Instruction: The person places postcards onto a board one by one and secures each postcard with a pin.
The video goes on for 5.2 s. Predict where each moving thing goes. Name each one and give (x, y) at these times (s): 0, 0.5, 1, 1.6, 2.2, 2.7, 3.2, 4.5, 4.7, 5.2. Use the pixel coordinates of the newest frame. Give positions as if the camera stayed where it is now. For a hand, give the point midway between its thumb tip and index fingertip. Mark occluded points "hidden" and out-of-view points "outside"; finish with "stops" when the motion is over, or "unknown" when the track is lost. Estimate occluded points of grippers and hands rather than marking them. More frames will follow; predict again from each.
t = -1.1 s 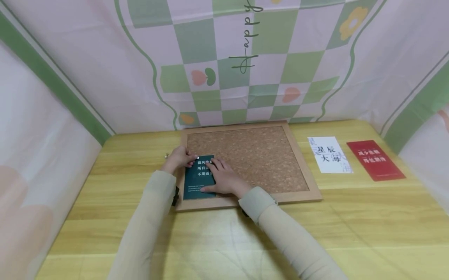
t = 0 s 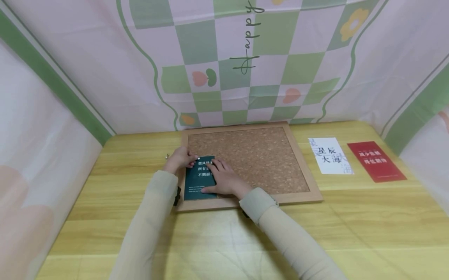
left hand: (205, 159) (205, 159) (205, 159) (205, 159) (206, 159) (206, 159) (206, 155) (193, 150) stops

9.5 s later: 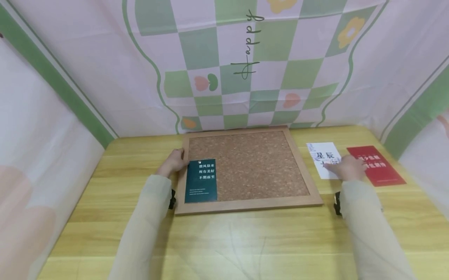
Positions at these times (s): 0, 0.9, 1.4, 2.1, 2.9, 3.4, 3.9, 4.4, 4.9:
white postcard with black characters: (326, 160) (324, 159) (324, 158) (321, 148) (293, 143) (274, 151) (255, 162) (246, 169) (242, 173)
right hand: (344, 164) (347, 162) (343, 159) (349, 143) (318, 139) (296, 149) (276, 160) (265, 168) (263, 172)

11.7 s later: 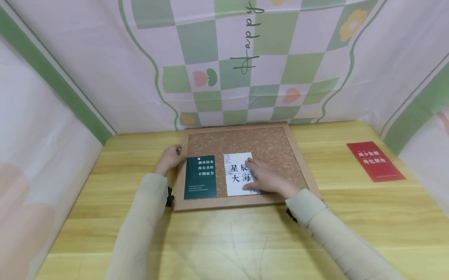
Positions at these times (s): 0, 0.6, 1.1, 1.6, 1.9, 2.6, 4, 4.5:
left hand: (192, 149) (172, 143) (175, 153) (178, 157) stops

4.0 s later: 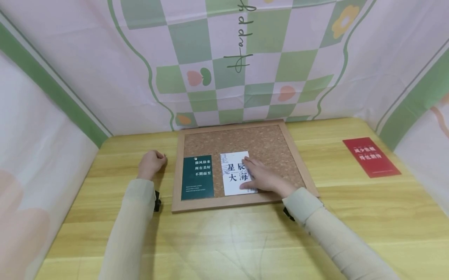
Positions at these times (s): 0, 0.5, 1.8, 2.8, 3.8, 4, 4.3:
small metal pushpin: (165, 156) (165, 157) (164, 156) (170, 152) (182, 148) (185, 148) (190, 148)
left hand: (174, 159) (174, 160) (172, 159) (179, 153) (191, 149) (193, 148) (198, 147)

